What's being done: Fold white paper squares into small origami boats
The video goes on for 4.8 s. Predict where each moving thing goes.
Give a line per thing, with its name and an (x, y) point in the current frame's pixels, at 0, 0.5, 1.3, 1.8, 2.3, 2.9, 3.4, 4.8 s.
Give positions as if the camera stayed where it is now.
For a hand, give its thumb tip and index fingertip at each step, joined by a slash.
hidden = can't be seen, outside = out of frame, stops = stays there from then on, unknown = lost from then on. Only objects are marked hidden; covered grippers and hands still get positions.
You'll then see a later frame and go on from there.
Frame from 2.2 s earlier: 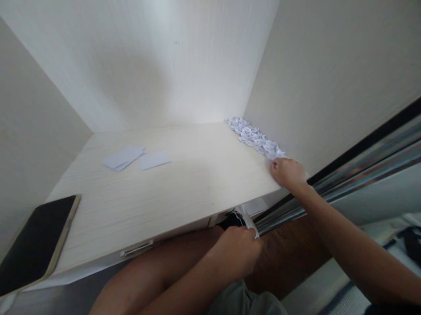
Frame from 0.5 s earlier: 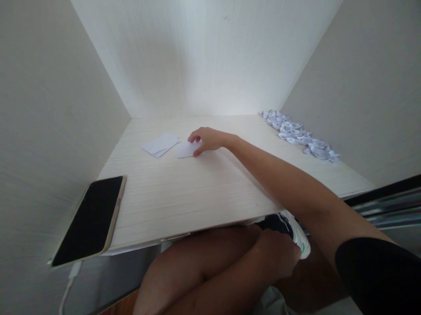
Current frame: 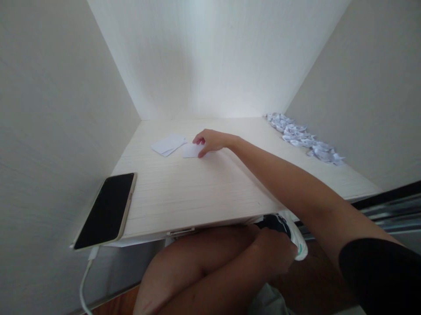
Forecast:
white paper square: (191, 151) (193, 152) (195, 151) (200, 150) (204, 150) (210, 149) (229, 164) (222, 159)
left hand: (289, 258)/(287, 256) (287, 264)/(284, 259) (273, 267)/(267, 263) (273, 264)/(265, 259) (274, 260)/(268, 252) (279, 254)/(273, 246) (223, 174)/(213, 173) (217, 162)/(213, 160)

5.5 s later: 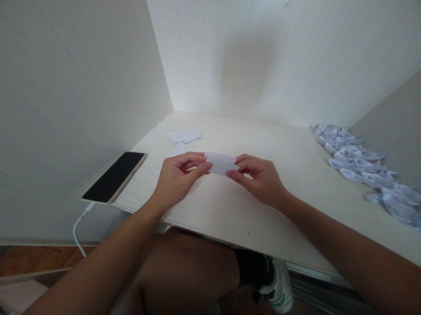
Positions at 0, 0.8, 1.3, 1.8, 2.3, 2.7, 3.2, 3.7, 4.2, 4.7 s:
white paper square: (220, 164) (222, 166) (221, 169) (221, 169) (222, 171) (222, 171) (222, 172) (220, 171) (220, 172) (221, 176)
left hand: (214, 165)/(210, 162) (220, 163)/(213, 153) (223, 167)/(219, 157) (225, 168)/(219, 157) (225, 169)/(219, 160) (225, 169)/(219, 159) (224, 170)/(217, 158) (222, 167)/(215, 159) (222, 169)/(216, 160) (225, 174)/(218, 163)
right hand: (226, 172)/(233, 179) (228, 169)/(238, 162) (228, 169)/(230, 158) (229, 168)/(229, 159) (229, 168)/(229, 160) (229, 169)/(228, 161) (229, 169)/(227, 159) (227, 169)/(233, 161) (227, 169)/(231, 161) (224, 173)/(226, 172)

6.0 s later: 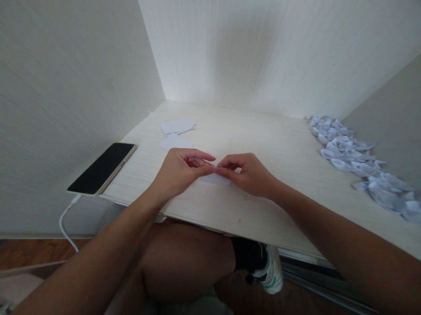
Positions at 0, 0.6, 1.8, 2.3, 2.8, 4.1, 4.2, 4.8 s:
white paper square: (215, 178) (221, 168) (222, 166) (225, 160) (226, 164) (228, 181) (226, 180) (250, 150)
left hand: (218, 167)/(214, 158) (218, 170)/(213, 155) (220, 172)/(215, 159) (227, 172)/(221, 160) (226, 170)/(221, 152) (229, 171)/(225, 178) (228, 173)/(223, 180) (221, 180)/(219, 186)
right hand: (215, 168)/(217, 173) (219, 161)/(222, 168) (220, 159)/(225, 166) (225, 153)/(229, 159) (223, 156)/(229, 161) (222, 165)/(227, 158) (222, 166)/(225, 158) (249, 133)/(256, 128)

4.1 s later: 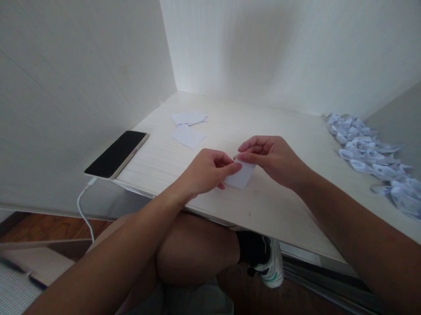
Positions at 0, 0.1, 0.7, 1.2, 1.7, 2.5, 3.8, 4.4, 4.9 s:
white paper square: (240, 174) (238, 173) (265, 144) (247, 165) (229, 150) (233, 140) (239, 147) stops
left hand: (242, 164)/(237, 171) (240, 167)/(234, 173) (233, 173)/(230, 179) (236, 163)/(243, 164) (227, 148)/(217, 143) (223, 150)/(230, 145) (237, 149)/(233, 137) (240, 149)/(234, 139) (240, 149)/(233, 141)
right hand: (236, 157)/(241, 150) (235, 158)/(239, 151) (266, 127)/(274, 122) (237, 155)/(240, 151) (239, 157)/(231, 141) (235, 154)/(230, 149) (237, 150)/(248, 150) (239, 147)/(249, 134) (238, 148)/(242, 141)

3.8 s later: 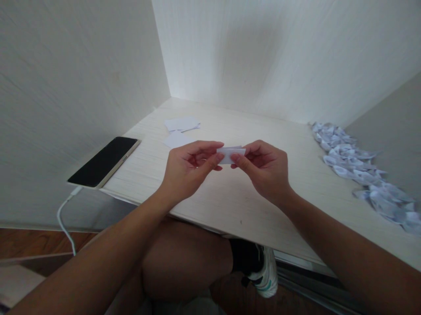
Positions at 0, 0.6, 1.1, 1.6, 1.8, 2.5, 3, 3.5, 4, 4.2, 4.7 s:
white paper square: (230, 156) (229, 157) (229, 158) (227, 159) (227, 161) (226, 165) (224, 182) (226, 182) (228, 182) (231, 176) (235, 164)
left hand: (227, 158)/(224, 145) (231, 158)/(225, 148) (231, 157)/(224, 150) (232, 158)/(223, 152) (230, 159)/(223, 154) (226, 164)/(224, 157) (224, 177)/(226, 166) (228, 175)/(228, 157) (225, 177)/(224, 160) (228, 174)/(223, 161) (234, 163)/(221, 151)
right hand: (228, 159)/(239, 158) (230, 155)/(239, 143) (229, 156)/(233, 149) (227, 158)/(230, 148) (227, 158)/(227, 153) (226, 159)/(229, 163) (222, 175)/(226, 180) (223, 172)/(225, 177) (222, 170)/(225, 176) (225, 164)/(228, 170) (235, 158)/(236, 164)

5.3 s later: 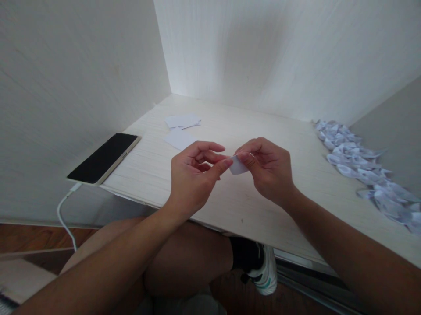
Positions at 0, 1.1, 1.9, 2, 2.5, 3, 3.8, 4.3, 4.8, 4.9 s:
left hand: (240, 160)/(223, 149) (234, 163)/(221, 144) (230, 163)/(225, 147) (230, 164)/(225, 148) (230, 165)/(228, 151) (229, 166)/(228, 153) (230, 170)/(227, 151) (232, 171)/(227, 150) (235, 176)/(231, 152) (234, 176)/(231, 151)

